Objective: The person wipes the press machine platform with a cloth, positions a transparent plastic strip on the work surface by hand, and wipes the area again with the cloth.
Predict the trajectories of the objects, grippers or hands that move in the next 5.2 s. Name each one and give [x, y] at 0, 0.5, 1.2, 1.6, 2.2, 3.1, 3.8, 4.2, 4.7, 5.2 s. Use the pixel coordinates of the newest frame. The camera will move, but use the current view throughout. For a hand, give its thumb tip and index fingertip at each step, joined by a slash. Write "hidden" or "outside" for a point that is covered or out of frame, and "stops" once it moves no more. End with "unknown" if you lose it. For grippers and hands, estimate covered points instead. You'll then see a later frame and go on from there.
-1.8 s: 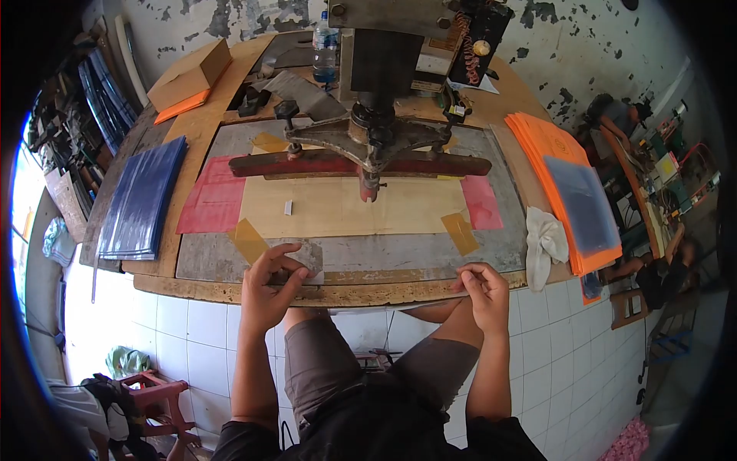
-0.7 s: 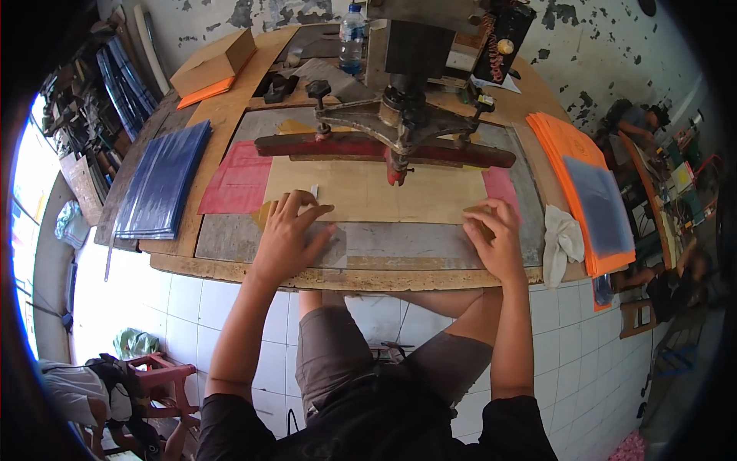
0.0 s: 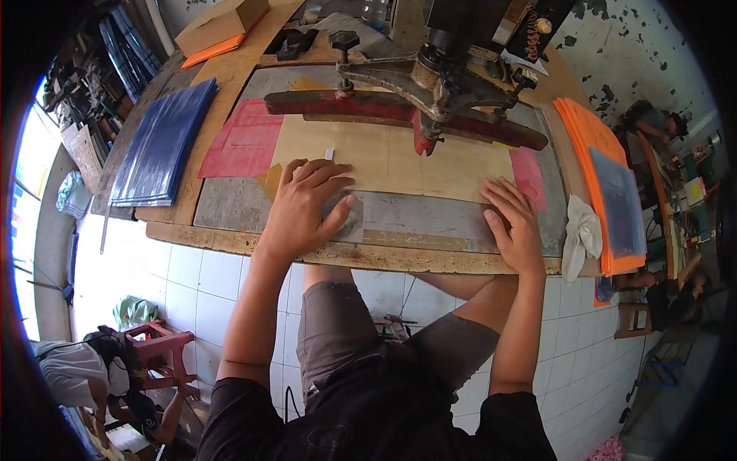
left hand: [346, 200]/[347, 182] [345, 198]/[346, 181] [345, 195]/[344, 179] [344, 193]/[344, 177] [339, 188]/[342, 176] [287, 265]/[274, 241] [296, 267]/[272, 243] stops
right hand: [487, 212]/[485, 192] [486, 212]/[488, 190] [484, 213]/[488, 191] [485, 213]/[488, 190] [487, 211]/[490, 191] [507, 216]/[510, 205] [536, 220]/[535, 247] [537, 219]/[529, 237] [537, 219]/[530, 236] [522, 246]/[539, 248]

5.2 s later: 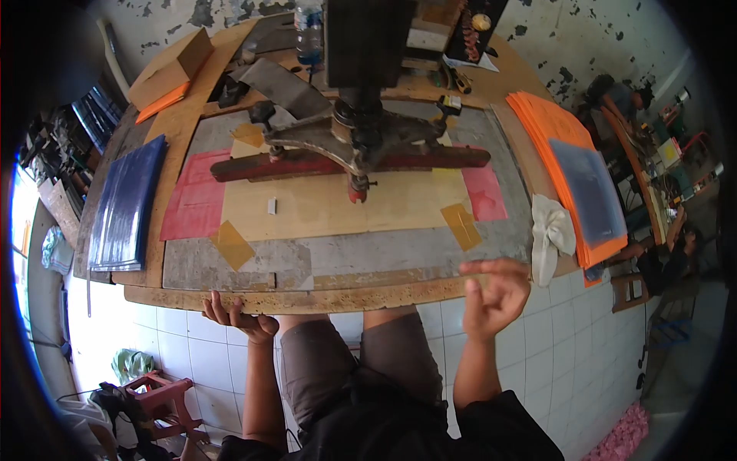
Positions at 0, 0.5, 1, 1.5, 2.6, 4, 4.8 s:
transparent plastic strip: [375, 256] [375, 256] [375, 256] [375, 256] [376, 290] [346, 194] [353, 184]
left hand: [260, 315]/[236, 298] [258, 312]/[236, 297] [258, 312]/[236, 297] [258, 313]/[237, 297] [259, 310]/[238, 295] [255, 209]/[251, 186] [273, 176]/[271, 168]
right hand: [473, 274]/[489, 276] [425, 333]/[462, 349] [420, 331]/[452, 351] [406, 329]/[423, 354] [448, 293]/[448, 290] [434, 192]/[441, 163] [428, 169]/[432, 155]

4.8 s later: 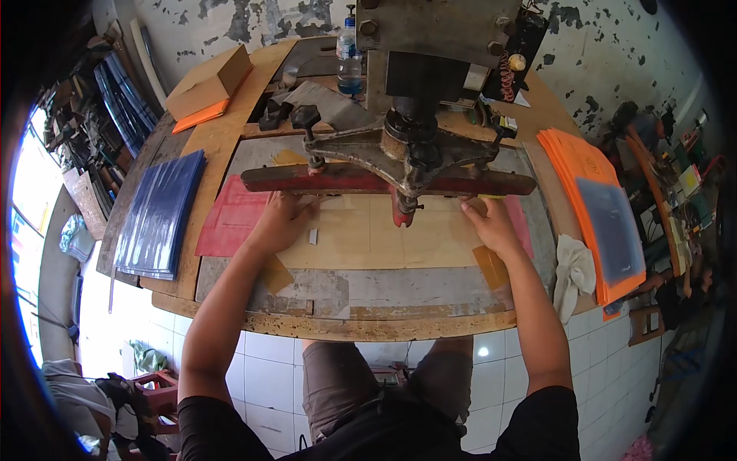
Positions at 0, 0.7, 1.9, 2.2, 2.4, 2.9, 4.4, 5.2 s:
transparent plastic strip: [389, 217] [394, 217] [386, 224] [391, 223] [392, 223] [393, 221] [400, 225] [398, 249]
left hand: [315, 206]/[312, 196] [323, 220]/[327, 203] [345, 254]/[348, 230] [338, 245]/[345, 225] [329, 237]/[338, 220] [337, 235]/[343, 216] [331, 230]/[334, 222] [353, 263]/[357, 250]
right hand: [462, 208]/[466, 193] [466, 218]/[467, 211] [433, 247]/[426, 223] [448, 230]/[445, 221] [456, 223]/[455, 220] [448, 232]/[448, 213] [474, 216]/[473, 214] [447, 251]/[443, 243]

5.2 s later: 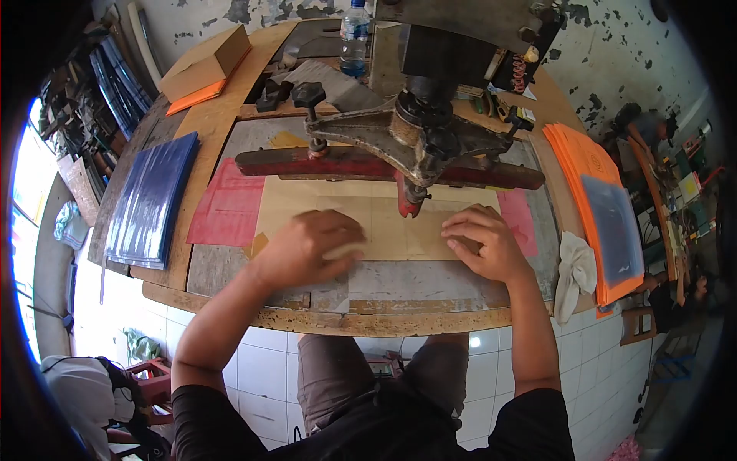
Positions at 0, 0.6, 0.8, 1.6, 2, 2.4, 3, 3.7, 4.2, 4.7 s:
left hand: [355, 254]/[359, 240] [361, 270]/[369, 244] [360, 267]/[369, 237] [359, 263]/[367, 228] [358, 264]/[367, 231] [357, 263]/[367, 229] [358, 262]/[367, 230] [356, 261]/[365, 227] stops
right hand: [452, 244]/[449, 235] [448, 240]/[441, 225] [448, 240]/[441, 222] [449, 240]/[441, 223] [449, 240]/[444, 225] [450, 241]/[446, 224] [451, 238]/[446, 224] [455, 238]/[449, 225] stops

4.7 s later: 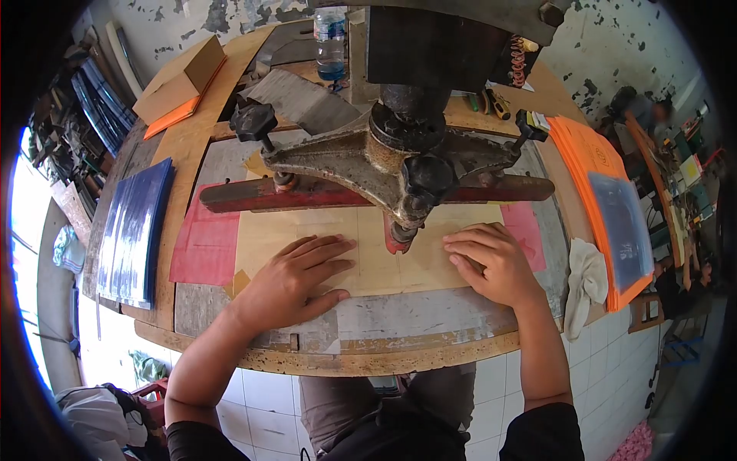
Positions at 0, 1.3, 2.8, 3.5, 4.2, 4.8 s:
transparent plastic strip: [395, 260] [366, 268] [402, 314] stops
left hand: [341, 297]/[348, 266] [259, 244]/[255, 255] [272, 361]/[254, 346] [271, 359]/[254, 340] [273, 363]/[256, 341] [274, 366]/[256, 344]
right hand: [455, 259]/[450, 252] [463, 248]/[469, 249] [486, 363]/[511, 336] [483, 343]/[507, 332] [483, 341]/[508, 335] [473, 334]/[509, 335]

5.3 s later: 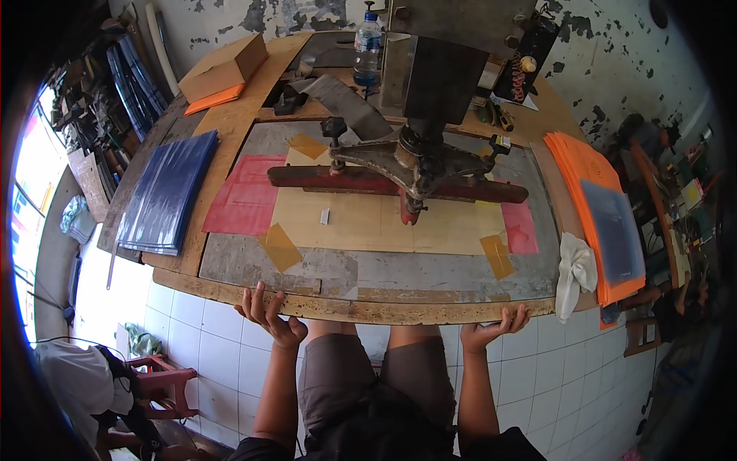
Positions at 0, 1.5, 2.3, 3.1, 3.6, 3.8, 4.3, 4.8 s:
transparent plastic strip: [412, 279] [412, 279] [412, 279] [412, 279] [409, 288] [397, 304] [406, 276] [409, 232]
left hand: [291, 316]/[278, 293] [291, 315]/[278, 292] [292, 313]/[280, 291] [293, 309]/[281, 290] [292, 309]/[280, 290] [291, 311]/[278, 290] [307, 269]/[304, 240] [358, 240]/[360, 214]
right hand: [471, 306]/[505, 308] [475, 306]/[503, 308] [478, 327]/[508, 307] [458, 324]/[448, 313] [459, 318]/[448, 307] [463, 330]/[453, 320] [495, 346]/[499, 325] [466, 244]/[466, 219]

